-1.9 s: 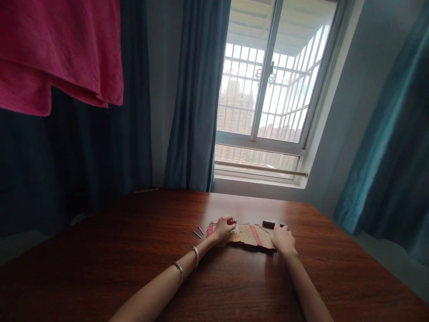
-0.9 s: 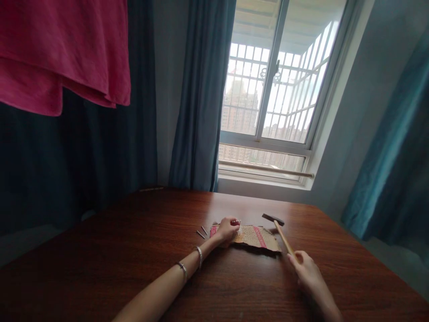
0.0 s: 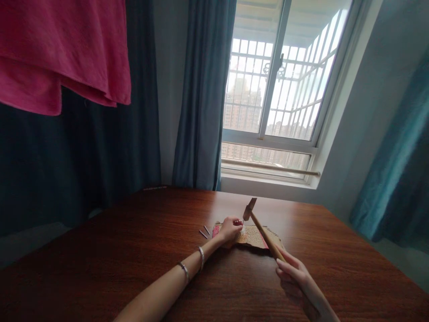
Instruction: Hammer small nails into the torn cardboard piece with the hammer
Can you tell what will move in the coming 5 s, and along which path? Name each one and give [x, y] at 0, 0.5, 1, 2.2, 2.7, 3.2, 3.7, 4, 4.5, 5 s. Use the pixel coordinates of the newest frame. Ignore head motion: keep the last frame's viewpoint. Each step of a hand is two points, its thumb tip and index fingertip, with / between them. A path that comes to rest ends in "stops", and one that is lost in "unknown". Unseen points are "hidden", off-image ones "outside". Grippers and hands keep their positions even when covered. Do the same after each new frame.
wooden-handled hammer: [267, 239] [267, 240] [266, 238] [264, 240] [264, 241] [263, 242] [286, 244] [296, 246] [291, 250] [291, 252]
right hand: [278, 257]/[270, 244] [278, 258]/[269, 243] [276, 259]/[269, 244] [274, 262]/[268, 244] [273, 262]/[269, 244] [273, 263]/[269, 245] [285, 259]/[287, 242] [298, 263]/[300, 248] [296, 269]/[294, 250] [298, 267]/[296, 253]

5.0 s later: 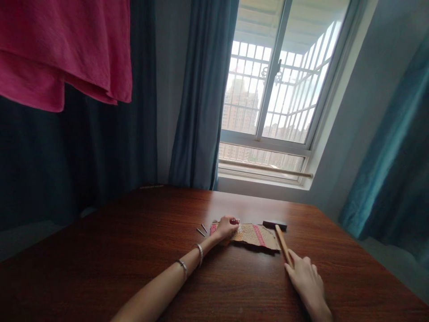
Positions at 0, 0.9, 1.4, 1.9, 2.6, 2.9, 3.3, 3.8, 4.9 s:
small steel nail: [200, 233] [200, 233] [201, 226] [202, 220] [242, 219] [246, 218] [247, 216] [242, 223] [241, 225]
left hand: [238, 226]/[239, 225] [219, 221]/[218, 222] unknown
right hand: [291, 262]/[289, 250] [255, 232]/[251, 232] [255, 233]/[251, 233] [254, 233]/[250, 232] [243, 223]/[240, 222] [247, 221]/[245, 221] [247, 219]/[245, 218] [244, 223]/[241, 223] [277, 236]/[275, 226]

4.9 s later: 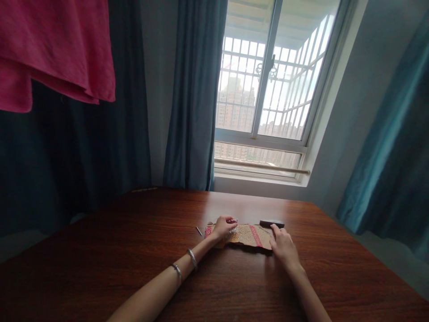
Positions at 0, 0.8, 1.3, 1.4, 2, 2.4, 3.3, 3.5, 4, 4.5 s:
wooden-handled hammer: [282, 250] [283, 240] [260, 236] [259, 237] [259, 238] [258, 238] [258, 238] [258, 239] [263, 237] [283, 242]
right hand: [274, 237]/[271, 226] [284, 248]/[283, 252] [271, 251]/[262, 244] [271, 252]/[262, 246] [271, 252]/[261, 246] [272, 252]/[262, 245] [271, 252]/[261, 244] [271, 252]/[261, 245] [273, 251]/[265, 242] [285, 255]/[284, 243]

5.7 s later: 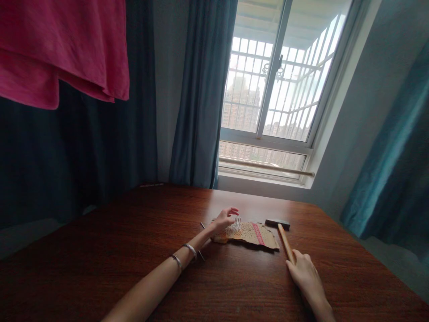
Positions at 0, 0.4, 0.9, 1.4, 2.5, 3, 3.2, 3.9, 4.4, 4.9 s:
small steel nail: [202, 225] [202, 225] [203, 227] [215, 219] [253, 217] [244, 218] [242, 220] [242, 224] stops
left hand: [234, 221]/[239, 212] [210, 223]/[208, 224] [202, 228]/[201, 226] [214, 223]/[213, 225] [237, 212]/[236, 213] [227, 203]/[230, 204] [228, 206]/[230, 207] [244, 218]/[244, 215] [244, 222]/[244, 221] [241, 223]/[243, 222]
right hand: [291, 261]/[292, 253] [294, 254]/[295, 246] [292, 254]/[291, 247] [278, 245]/[273, 240] [252, 218]/[250, 218] [245, 218]/[244, 216] [244, 219]/[242, 219] [243, 224]/[241, 225] [243, 225]/[240, 226] [269, 228]/[268, 225]

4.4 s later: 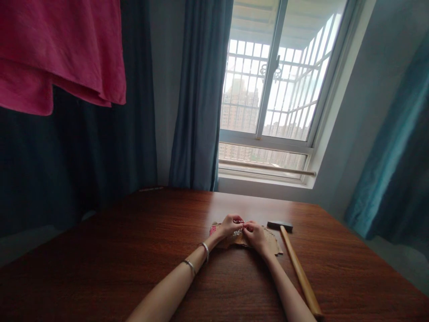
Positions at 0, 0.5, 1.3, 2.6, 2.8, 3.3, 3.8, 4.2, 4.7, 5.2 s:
wooden-handled hammer: [292, 253] [292, 253] [289, 241] [271, 241] [270, 241] [270, 241] [270, 242] [271, 241] [269, 241] [273, 239]
right hand: [244, 228]/[240, 229] [271, 230]/[270, 227] [284, 234]/[285, 242] [265, 233]/[262, 237] [264, 232]/[261, 239] [264, 232]/[262, 240] [264, 232]/[261, 239] [265, 232]/[263, 240] stops

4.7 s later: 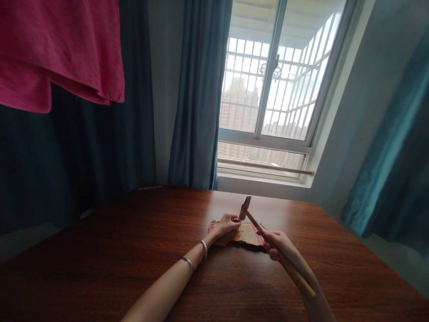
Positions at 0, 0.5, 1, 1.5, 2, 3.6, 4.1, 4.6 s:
wooden-handled hammer: [267, 238] [270, 237] [281, 244] [283, 244] [283, 245] stops
small steel nail: hidden hidden hidden hidden hidden hidden [243, 240] [247, 223]
right hand: [262, 229]/[259, 236] [264, 230]/[262, 235] [277, 241]/[275, 243] [279, 242]/[280, 242] [280, 243]/[283, 242] [266, 234]/[261, 233] [245, 239]/[242, 239] [248, 223]/[247, 223]

